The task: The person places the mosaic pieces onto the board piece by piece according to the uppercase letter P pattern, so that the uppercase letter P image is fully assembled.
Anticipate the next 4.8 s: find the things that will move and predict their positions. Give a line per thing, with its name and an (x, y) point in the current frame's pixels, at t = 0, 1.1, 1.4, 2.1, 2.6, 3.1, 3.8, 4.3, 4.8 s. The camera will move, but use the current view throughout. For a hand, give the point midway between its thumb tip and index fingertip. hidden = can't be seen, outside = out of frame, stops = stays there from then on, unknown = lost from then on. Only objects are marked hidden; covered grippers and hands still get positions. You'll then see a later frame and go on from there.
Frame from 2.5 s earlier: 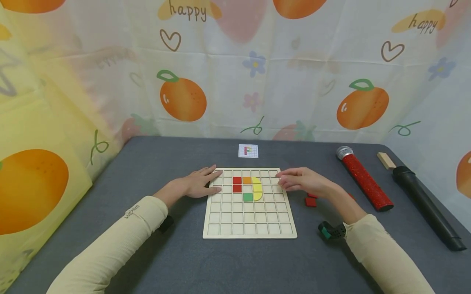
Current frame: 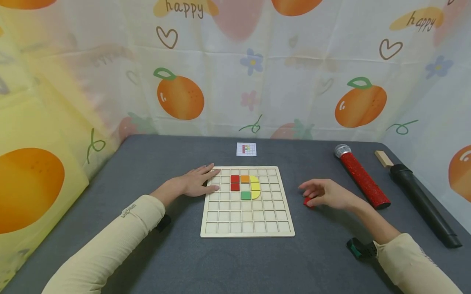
red square mosaic tile: (307, 201) (309, 200) (306, 199) (291, 191) (278, 193) (264, 192) (250, 193) (244, 194) (239, 194)
right hand: (298, 196) (299, 197) (300, 197) (287, 189) (273, 191) (259, 190) (246, 190) (239, 191) (234, 191)

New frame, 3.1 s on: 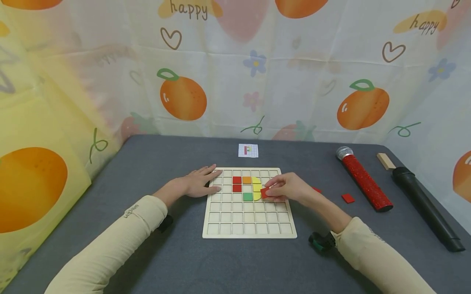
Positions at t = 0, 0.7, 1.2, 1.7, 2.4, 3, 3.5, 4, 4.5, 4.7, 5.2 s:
red square mosaic tile: (266, 194) (252, 194) (246, 195) (241, 195) (238, 196) stops
right hand: (261, 191) (248, 191) (241, 192) (237, 192) (233, 194) (232, 193) (233, 191) (247, 183) (270, 177) (278, 172) (302, 159)

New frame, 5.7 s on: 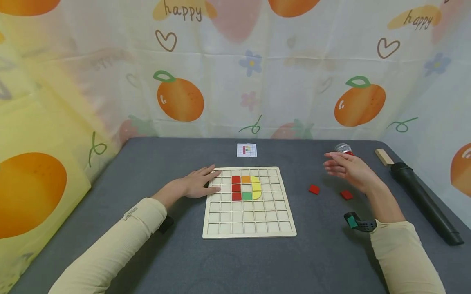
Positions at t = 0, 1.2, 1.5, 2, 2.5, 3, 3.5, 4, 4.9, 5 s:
red square mosaic tile: (347, 195) (347, 195) (347, 195) (347, 195) (348, 197) (348, 195) (338, 189) (320, 181) (285, 177) (282, 177)
right hand: (322, 155) (326, 173) (325, 176) (332, 184) (339, 194) (337, 194) (329, 185) (315, 179) (281, 176) (278, 176)

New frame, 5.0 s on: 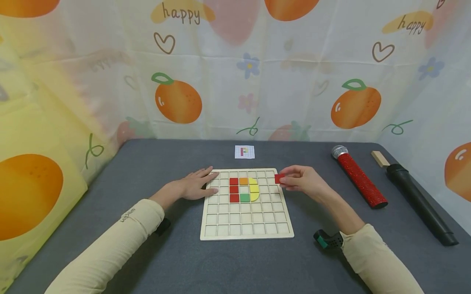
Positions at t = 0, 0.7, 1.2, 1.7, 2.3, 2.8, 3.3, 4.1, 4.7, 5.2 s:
red square mosaic tile: (279, 178) (263, 183) (250, 191) (241, 198) (237, 204) (237, 206) stops
right hand: (275, 177) (260, 182) (247, 189) (238, 195) (232, 201) (233, 203) (232, 204) (232, 201) (234, 199) (248, 189)

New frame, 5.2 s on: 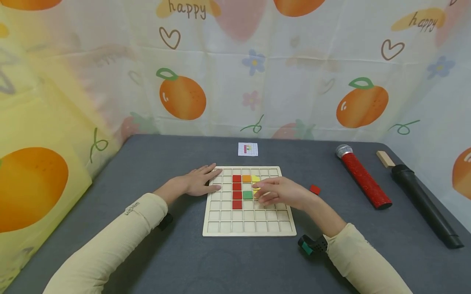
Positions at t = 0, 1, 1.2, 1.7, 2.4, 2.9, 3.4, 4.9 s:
red square mosaic tile: (315, 189) (315, 189) (315, 189) (315, 189) (315, 189) (314, 189) (316, 188) (284, 192)
right hand: (251, 187) (291, 156) (297, 155) (309, 161) (307, 175) (306, 185) (306, 187) (278, 191)

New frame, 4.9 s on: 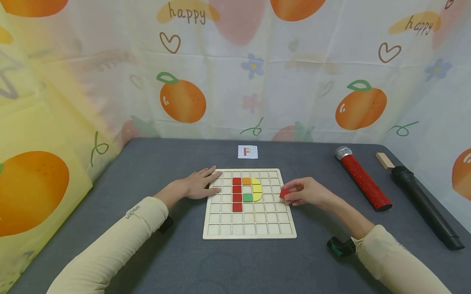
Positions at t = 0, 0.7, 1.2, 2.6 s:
red square mosaic tile: (284, 194) (261, 203) (250, 212) (238, 218)
right hand: (278, 193) (255, 204) (244, 211) (234, 215)

